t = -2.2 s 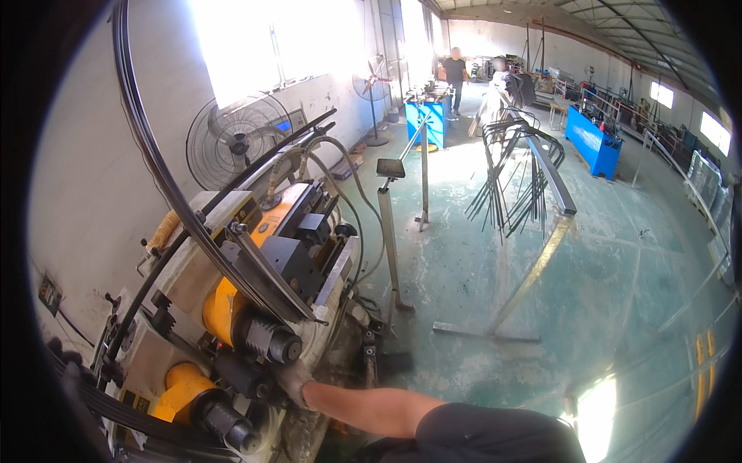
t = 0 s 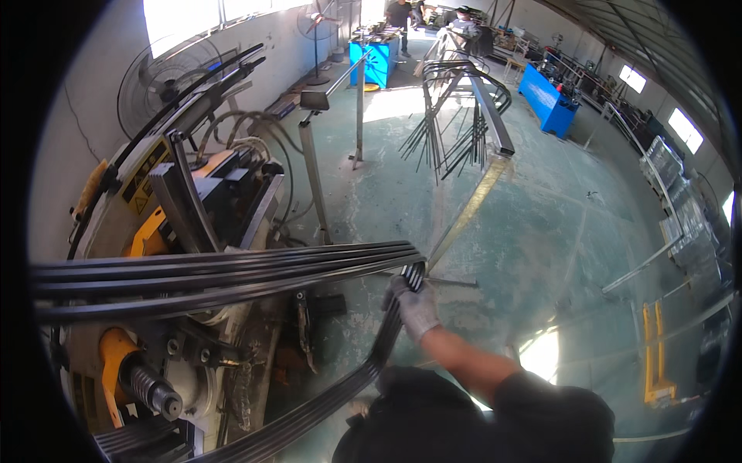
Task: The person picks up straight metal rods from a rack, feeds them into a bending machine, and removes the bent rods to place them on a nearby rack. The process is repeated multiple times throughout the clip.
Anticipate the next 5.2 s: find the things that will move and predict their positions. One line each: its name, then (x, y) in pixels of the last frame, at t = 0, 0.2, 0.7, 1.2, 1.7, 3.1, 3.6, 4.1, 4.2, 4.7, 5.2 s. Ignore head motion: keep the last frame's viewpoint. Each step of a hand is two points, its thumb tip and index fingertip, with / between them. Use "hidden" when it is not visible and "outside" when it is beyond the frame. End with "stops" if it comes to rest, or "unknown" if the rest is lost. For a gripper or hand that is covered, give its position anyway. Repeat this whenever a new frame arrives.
bundle of dark metal rods: (392, 324) (498, 257) (526, 144) (506, 126) hidden hidden hidden hidden hidden hidden hidden
left hand: outside/(120, 453) (237, 434)/(238, 417) (402, 324)/(406, 318) (399, 276)/(403, 275) (446, 343)/(443, 342) outside unknown
right hand: (395, 277)/(392, 288) (495, 221)/(491, 225) (523, 139)/(522, 138) (496, 113)/(495, 114) (472, 129)/(474, 116) outside unknown

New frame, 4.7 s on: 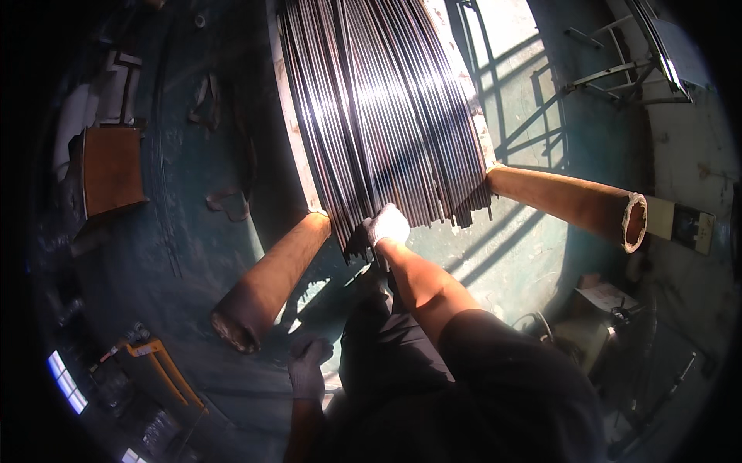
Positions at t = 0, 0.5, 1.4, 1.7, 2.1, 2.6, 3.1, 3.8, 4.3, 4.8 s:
bundle of dark metal rods: (351, 127) (359, 130) (430, 253) (430, 325) (485, 446) outside outside stops
left hand: (320, 343)/(318, 338) (309, 337)/(306, 330) (389, 330)/(390, 326) (435, 311)/(442, 318) (521, 417)/(522, 415) (577, 459)/(580, 456) (608, 423)/(608, 421) (587, 434)/(590, 431) (587, 442)/(590, 438) (594, 431)/(596, 428)
right hand: (371, 219)/(386, 216) (371, 224)/(382, 221) (446, 412)/(454, 412) (438, 455)/(444, 454) outside outside outside outside stops

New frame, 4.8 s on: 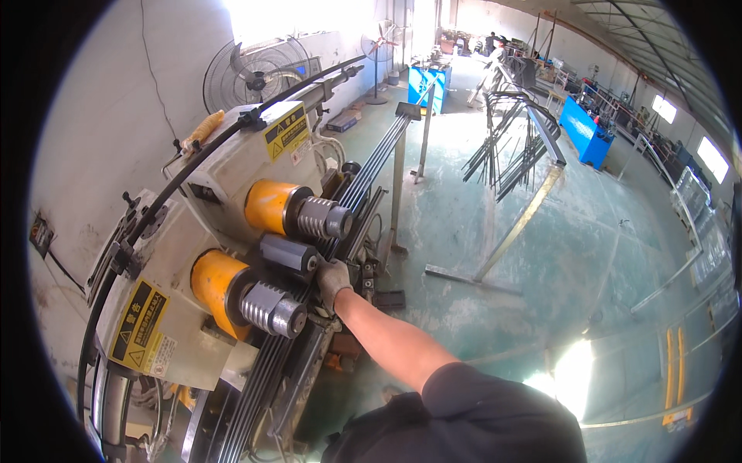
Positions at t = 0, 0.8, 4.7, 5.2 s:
bundle of dark metal rods: (313, 274) (294, 325) (298, 270) (310, 272)
right hand: (316, 251)/(310, 260) (377, 298)/(375, 297) (295, 244)/(291, 246) (291, 252)/(292, 246)

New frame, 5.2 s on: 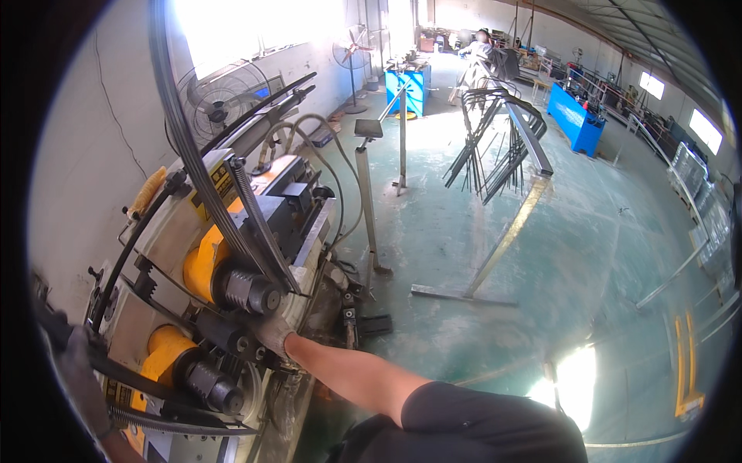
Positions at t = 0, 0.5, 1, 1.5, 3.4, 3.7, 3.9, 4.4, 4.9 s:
bundle of dark metal rods: (249, 345) (253, 344) (246, 347) (246, 341) (272, 350) (379, 340) (477, 295) (557, 163) (533, 134)
left hand: (70, 331)/(62, 319) (78, 330)/(72, 317) (76, 323)/(70, 318) (53, 303)/(49, 301) (91, 363)/(89, 359) outside outside (479, 353)/(471, 349) (482, 320)/(472, 320)
right hand: (236, 318)/(240, 308) (239, 315)/(240, 307) (241, 316)/(241, 310) (239, 315)/(243, 311) (245, 324)/(241, 336) (367, 319)/(364, 319) (462, 272)/(459, 277) (553, 159)/(553, 158) (527, 132)/(527, 122)

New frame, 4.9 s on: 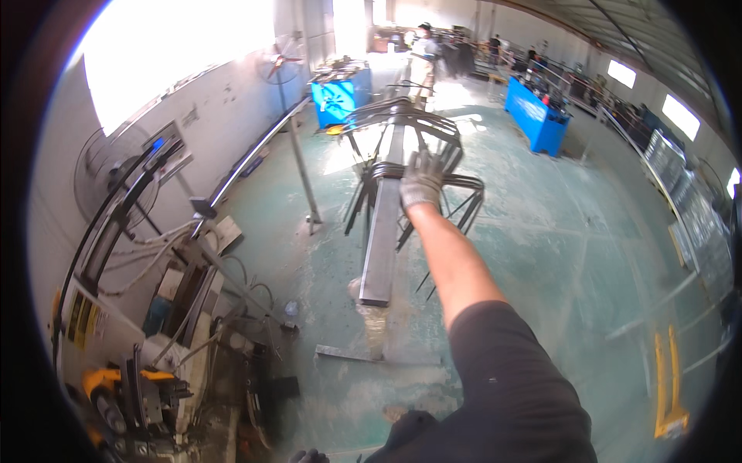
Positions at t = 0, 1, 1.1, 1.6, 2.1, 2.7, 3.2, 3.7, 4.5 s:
left hand: (306, 456)/(302, 449) outside outside unknown
right hand: (412, 176)/(415, 158) outside outside unknown

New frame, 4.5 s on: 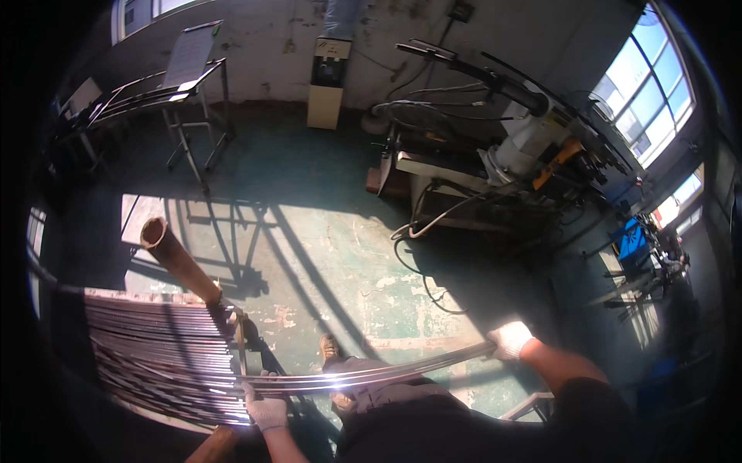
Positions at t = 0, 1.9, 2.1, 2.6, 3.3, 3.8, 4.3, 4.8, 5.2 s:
bundle of dark metal rods: (290, 383) (580, 204) (575, 193) (574, 183) (572, 183) (573, 183) (562, 184) (540, 169) (534, 170)
left hand: (243, 384)/(255, 374) (506, 157)/(511, 155) (506, 153)/(502, 152) (510, 156)/(508, 154) (501, 149)/(499, 144) (524, 160)/(519, 158) (523, 156)/(519, 155) (480, 138)/(477, 138) (447, 132)/(442, 127)
right hand: (489, 349)/(495, 344) (585, 203)/(583, 206) (583, 193)/(581, 194) (583, 183)/(578, 181) (584, 182)/(579, 182) (581, 189)/(581, 185) (575, 210)/(569, 212) (542, 247)/(541, 249) (537, 273)/(535, 272)

